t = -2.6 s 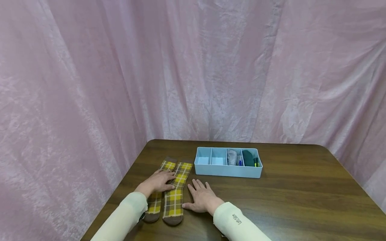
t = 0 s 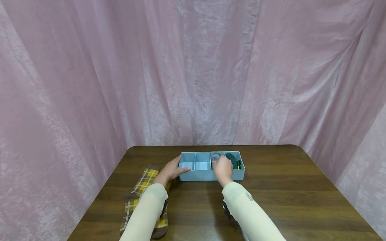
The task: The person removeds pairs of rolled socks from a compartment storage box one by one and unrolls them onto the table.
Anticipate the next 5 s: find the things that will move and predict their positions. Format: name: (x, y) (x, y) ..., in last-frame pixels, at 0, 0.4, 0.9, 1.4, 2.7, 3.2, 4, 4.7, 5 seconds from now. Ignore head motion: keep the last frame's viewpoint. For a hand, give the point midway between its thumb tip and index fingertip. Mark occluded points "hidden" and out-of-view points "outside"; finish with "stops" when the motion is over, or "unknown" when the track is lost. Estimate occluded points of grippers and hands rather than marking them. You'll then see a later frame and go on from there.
gray sock with blue stripe: (215, 158) (215, 157) (215, 158) (215, 155) (211, 162) (210, 168) (208, 196) (208, 210) (209, 215)
right hand: (213, 161) (214, 166) (214, 163) (215, 156) (212, 155) (211, 160) (210, 197) (210, 205) (211, 201)

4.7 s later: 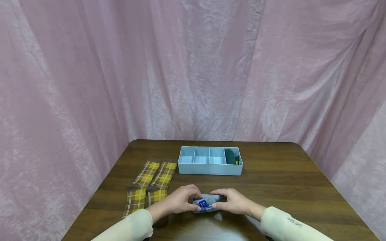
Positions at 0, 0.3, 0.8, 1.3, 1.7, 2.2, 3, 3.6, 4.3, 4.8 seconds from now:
left hand: (200, 203) (198, 202) (198, 202) (199, 210) (200, 213) (200, 215) (199, 218) stops
right hand: (209, 198) (210, 194) (210, 190) (209, 190) (208, 195) (208, 187) (209, 182) (208, 183) (209, 179) (209, 179)

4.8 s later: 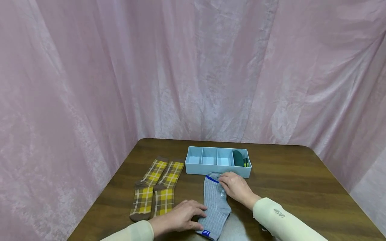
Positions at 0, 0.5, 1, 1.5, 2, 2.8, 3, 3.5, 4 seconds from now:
left hand: (203, 221) (203, 220) (196, 209) (193, 203) (199, 207) (193, 192) (193, 189) (200, 197) (205, 193)
right hand: (217, 180) (218, 186) (231, 192) (234, 197) (231, 191) (233, 207) (232, 211) (225, 216) (217, 221)

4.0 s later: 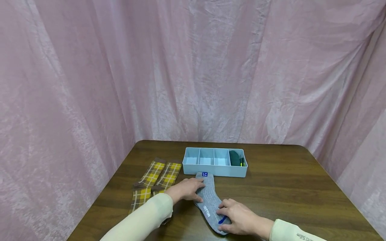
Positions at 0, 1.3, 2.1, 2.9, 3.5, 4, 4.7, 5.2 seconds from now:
gray sock with blue stripe: (209, 202) (209, 201) (209, 202) (208, 203) (208, 202) (206, 202) (197, 199) (191, 196)
left hand: (203, 193) (208, 188) (196, 179) (195, 188) (195, 190) (192, 188) (182, 186) (177, 185)
right hand: (214, 219) (207, 221) (219, 195) (217, 198) stops

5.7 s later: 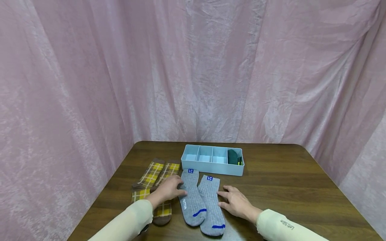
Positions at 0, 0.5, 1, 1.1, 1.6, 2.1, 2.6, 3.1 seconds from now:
gray sock with blue stripe: (191, 197) (189, 199) (184, 199) stops
left hand: (183, 187) (183, 191) (180, 191) (180, 190) (181, 188) (185, 171) (188, 155) (189, 154)
right hand: (216, 198) (216, 197) (215, 196) (215, 196) (216, 193) (223, 176) (232, 157) (231, 152)

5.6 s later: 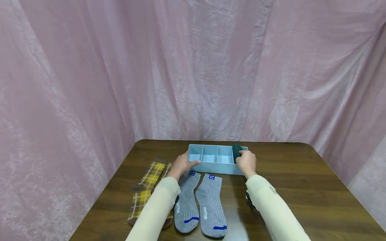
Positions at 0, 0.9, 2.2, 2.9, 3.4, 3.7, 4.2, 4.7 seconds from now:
rolled dark green socks: (237, 152) (224, 147) (222, 162) (226, 168) (229, 174) (233, 181) (241, 192) (244, 203)
left hand: (192, 154) (211, 150) (218, 162) (220, 166) (223, 171) (227, 179) (232, 189) (232, 191)
right hand: (238, 154) (226, 146) (224, 158) (227, 162) (231, 170) (233, 179) (242, 190) (247, 201)

